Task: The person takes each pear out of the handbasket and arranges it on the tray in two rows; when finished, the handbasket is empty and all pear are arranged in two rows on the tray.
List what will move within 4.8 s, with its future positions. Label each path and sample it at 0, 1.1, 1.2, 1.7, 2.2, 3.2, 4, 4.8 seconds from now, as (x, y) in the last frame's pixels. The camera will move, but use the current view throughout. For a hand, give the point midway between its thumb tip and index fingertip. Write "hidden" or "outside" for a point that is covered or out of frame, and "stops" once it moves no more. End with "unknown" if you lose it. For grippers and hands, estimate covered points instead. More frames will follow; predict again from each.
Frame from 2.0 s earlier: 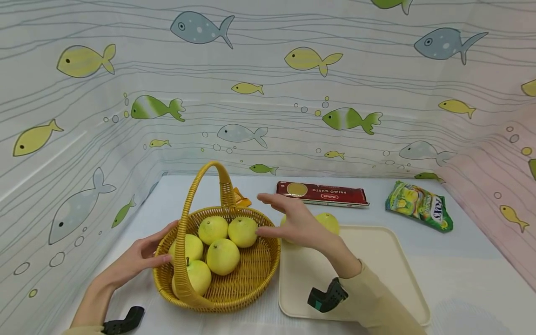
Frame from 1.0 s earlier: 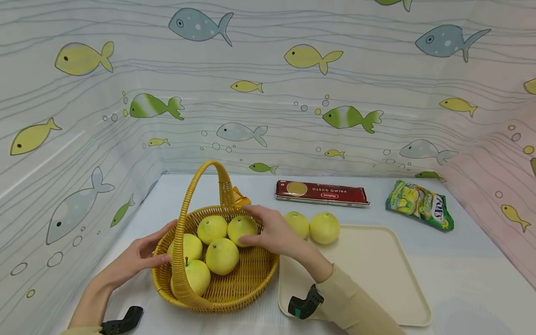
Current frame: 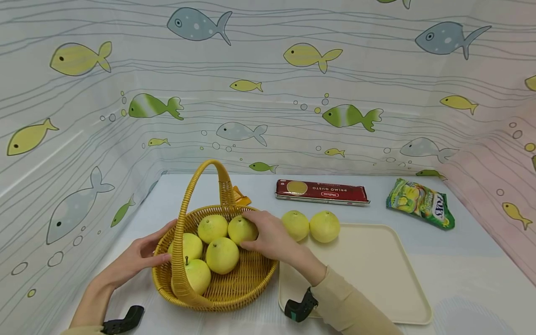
yellow-green pear: (242, 231) (244, 232) (244, 232) (244, 232) (243, 231) (243, 229) (245, 227) (252, 224)
right hand: (235, 231) (237, 233) (236, 233) (235, 233) (235, 232) (234, 228) (236, 226) (243, 223)

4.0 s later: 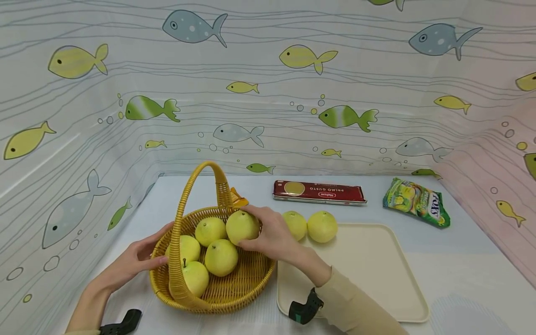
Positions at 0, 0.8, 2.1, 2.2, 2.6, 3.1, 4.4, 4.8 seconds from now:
yellow-green pear: (242, 228) (249, 225) (272, 207) (274, 205) (284, 199) (298, 194) (347, 193) (358, 200)
right hand: (233, 227) (241, 224) (265, 206) (267, 204) (278, 198) (292, 193) (343, 191) (354, 199)

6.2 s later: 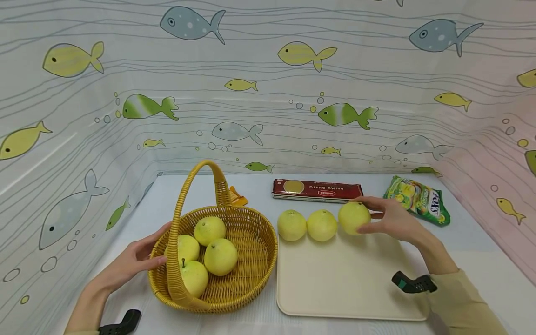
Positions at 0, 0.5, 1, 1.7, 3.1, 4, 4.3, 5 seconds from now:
right hand: (350, 216) (349, 222) (347, 225) (348, 227) (349, 223) (350, 210) (347, 210) (337, 217)

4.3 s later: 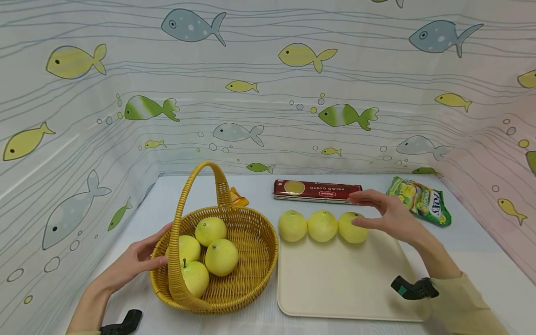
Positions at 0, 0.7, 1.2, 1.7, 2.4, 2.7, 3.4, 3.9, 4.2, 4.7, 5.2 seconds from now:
right hand: (347, 210) (337, 218) (326, 223) (295, 228) (241, 232) (226, 237) (215, 250) (212, 253) (212, 254) (215, 257) (215, 259)

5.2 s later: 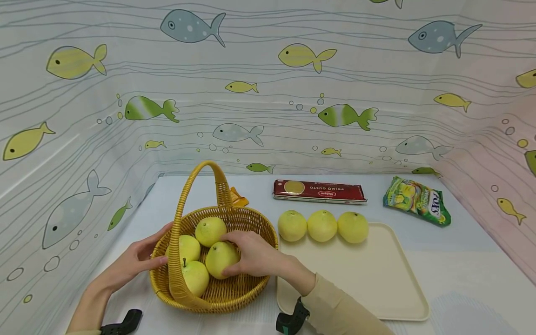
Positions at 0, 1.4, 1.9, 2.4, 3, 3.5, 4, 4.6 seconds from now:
yellow-green pear: (222, 260) (222, 260) (222, 260) (222, 260) (221, 257) (231, 237) (242, 228) (254, 221)
right hand: (215, 258) (213, 261) (213, 262) (213, 261) (213, 256) (225, 237) (236, 227) (249, 220)

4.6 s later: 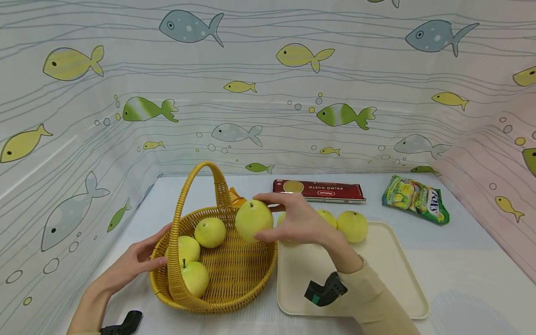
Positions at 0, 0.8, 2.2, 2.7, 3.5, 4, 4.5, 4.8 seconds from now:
yellow-green pear: (254, 221) (275, 208) (353, 209) (366, 206) (382, 210) (383, 217) (384, 224) (383, 225)
right hand: (249, 220) (271, 205) (351, 204) (365, 203) (381, 208) (381, 214) (382, 221) (381, 222)

